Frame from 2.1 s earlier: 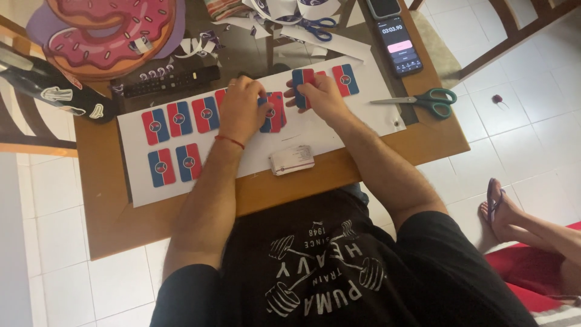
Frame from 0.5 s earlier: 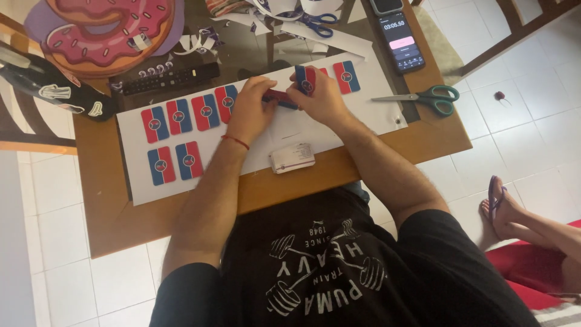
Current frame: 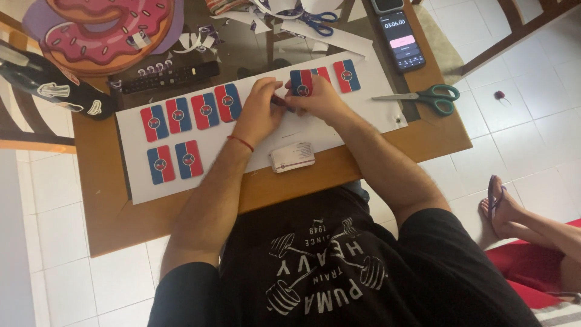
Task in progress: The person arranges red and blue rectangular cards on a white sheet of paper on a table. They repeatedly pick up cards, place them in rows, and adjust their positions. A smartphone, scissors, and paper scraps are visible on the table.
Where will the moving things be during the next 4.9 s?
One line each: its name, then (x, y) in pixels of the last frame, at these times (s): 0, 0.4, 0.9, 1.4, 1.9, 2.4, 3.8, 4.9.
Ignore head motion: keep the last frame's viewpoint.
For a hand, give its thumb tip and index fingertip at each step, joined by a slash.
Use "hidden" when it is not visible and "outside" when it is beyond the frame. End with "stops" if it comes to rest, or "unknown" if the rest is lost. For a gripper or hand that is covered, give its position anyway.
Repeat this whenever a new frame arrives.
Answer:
stack of red and blue cards: (280, 102) (283, 99) (281, 94) (306, 70) (347, 27) (335, 18) (366, 68) (366, 68)
deck of red and blue cards: (301, 83) (305, 81) (310, 79) (344, 54) (381, 17) (365, 11) (339, 100) (291, 151)
left hand: (282, 106)/(281, 85) (286, 105)/(278, 76) (293, 104)/(276, 68) (306, 105)/(272, 62) (296, 97)/(278, 67) (295, 99)/(284, 74) (293, 123)/(292, 116) (277, 106)/(276, 97)
right hand: (284, 102)/(286, 89) (291, 98)/(292, 85) (291, 94)/(294, 87) (318, 72)/(326, 62) (356, 27)/(369, 17) (344, 16)/(359, 4) (329, 116)/(329, 96) (298, 161)/(284, 140)

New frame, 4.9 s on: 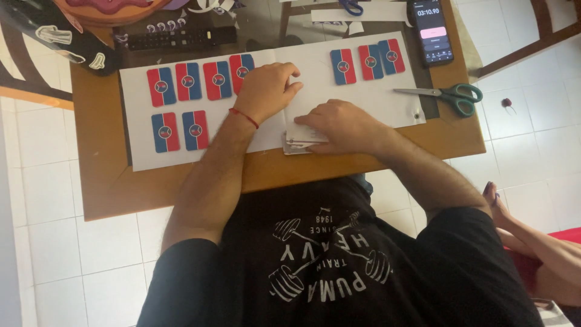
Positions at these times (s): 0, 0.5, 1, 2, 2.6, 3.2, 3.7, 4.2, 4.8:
deck of red and blue cards: (306, 134) (305, 134) (312, 108) (315, 90) (307, 82) (329, 62) (326, 65) (319, 73) (331, 60)
stack of red and blue cards: hidden hidden hidden hidden hidden (291, 84) (287, 91) (293, 96) (290, 89)
left hand: (297, 85)/(296, 75) (296, 84)/(296, 73) (284, 63)/(292, 53) (323, 108)/(325, 55) (315, 105)/(315, 51) (290, 72)/(289, 63) (285, 79)/(281, 68) (304, 62)/(300, 61) (285, 77)/(285, 69)
right hand: (312, 146)/(300, 122) (310, 150)/(299, 121) (310, 127)/(302, 102) (309, 73)/(304, 71) (298, 84)/(292, 77) (313, 61)/(315, 60) (312, 69)/(318, 64) (297, 84)/(306, 73) (320, 62)/(323, 56)

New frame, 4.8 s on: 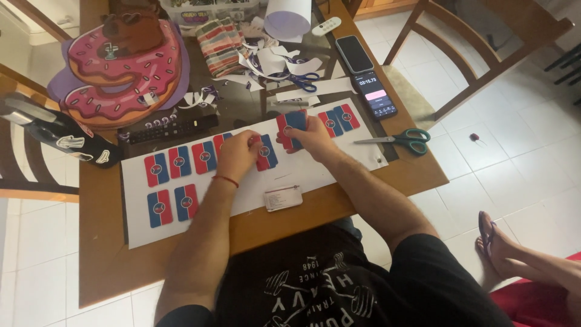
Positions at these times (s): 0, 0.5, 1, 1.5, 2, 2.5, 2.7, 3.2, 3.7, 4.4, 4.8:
deck of red and blue cards: (293, 127) (288, 132) (292, 127) (289, 132) (289, 136) (290, 132) (288, 135) (290, 132) (289, 130) (283, 136) (291, 129)
left hand: (261, 145)/(259, 139) (258, 126)/(260, 129) (268, 144)/(264, 135) (265, 147)/(261, 137) (272, 141)/(269, 131) (270, 151)/(262, 140) (264, 139)/(265, 136) (264, 137)/(263, 131) (264, 147)/(261, 133) (270, 140)/(267, 131) (261, 144)/(260, 138)
right hand: (284, 130)/(287, 125) (274, 142)/(280, 134) (280, 129)/(283, 127) (278, 137)/(284, 131) (273, 146)/(280, 138) (280, 134)/(286, 128) (275, 142)/(281, 135) (275, 135)/(280, 132) (278, 136)/(281, 129) (266, 148)/(271, 139) (279, 127)/(280, 126)

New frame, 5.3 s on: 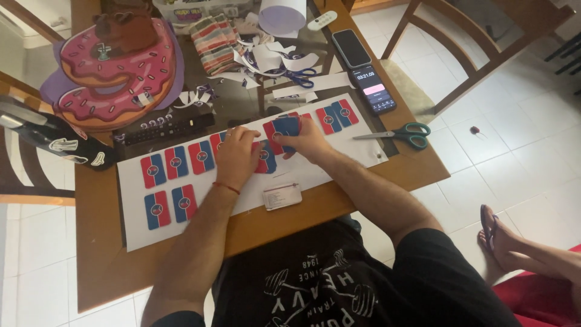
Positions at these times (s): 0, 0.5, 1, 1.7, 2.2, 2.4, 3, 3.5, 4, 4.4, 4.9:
left hand: (262, 144)/(259, 136) (261, 141)/(261, 132) (262, 147)/(258, 136) (262, 143)/(260, 134) (264, 147)/(257, 137) (258, 133)/(257, 131) (263, 148)/(257, 137) (258, 134)/(259, 132) (263, 144)/(262, 133) (258, 149)/(254, 136) (271, 176)/(265, 138)
right hand: (275, 138)/(277, 128) (272, 138)/(276, 132) (275, 137)/(278, 132) (274, 138)/(277, 133) (277, 138)/(277, 131) (272, 145)/(274, 136) (276, 127)/(279, 124) (272, 142)/(274, 134) (267, 148)/(275, 139) (272, 137)/(279, 134) (271, 149)/(279, 150)

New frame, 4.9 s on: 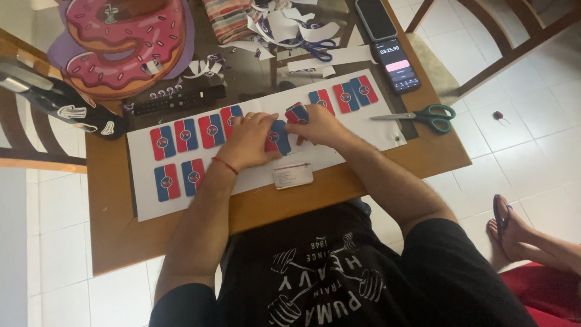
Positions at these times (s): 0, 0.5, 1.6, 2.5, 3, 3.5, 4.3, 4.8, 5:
deck of red and blue cards: (297, 114) (294, 118) (296, 112) (305, 108) hidden hidden (374, 111) (404, 108) hidden
stack of red and blue cards: (277, 138) (274, 128) (286, 130) (283, 127) (284, 129) (285, 129) (343, 121) (386, 119) (386, 122)
green-handled scissors: (420, 116) (420, 116) (420, 116) (420, 116) (414, 116) (434, 133) (440, 138) stops
left hand: (282, 156)/(277, 115) (276, 133)/(273, 111) (303, 146)/(281, 100) (296, 138)/(279, 101) (297, 141)/(281, 104) (301, 144)/(282, 103) (323, 158)/(303, 110) (308, 140)/(296, 107) (310, 142)/(298, 110)
right hand: (283, 127)/(292, 129) (284, 141)/(286, 124) (283, 130)/(285, 120) (290, 122)/(293, 113) (400, 125)/(404, 113) (437, 126)/(439, 128) (349, 123)/(360, 111) (387, 117)/(403, 115) (390, 110)/(406, 104)

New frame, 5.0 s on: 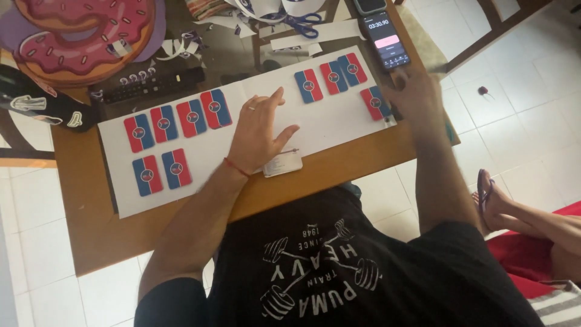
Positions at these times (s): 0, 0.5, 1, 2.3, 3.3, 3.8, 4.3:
deck of red and blue cards: hidden hidden hidden (271, 93) (283, 84) (287, 77) (282, 84)
left hand: (297, 127)/(283, 93) (298, 128)/(284, 93) (298, 126)/(283, 92) (283, 111)/(251, 73) (252, 92)/(252, 87) (251, 99)/(250, 92) (253, 100)/(251, 93)
right hand: (380, 91)/(396, 84) (371, 42)/(392, 38) (372, 41)/(391, 35) (261, 111)/(260, 105) (272, 97)/(275, 88) (275, 84)/(277, 76) (273, 97)/(278, 85)

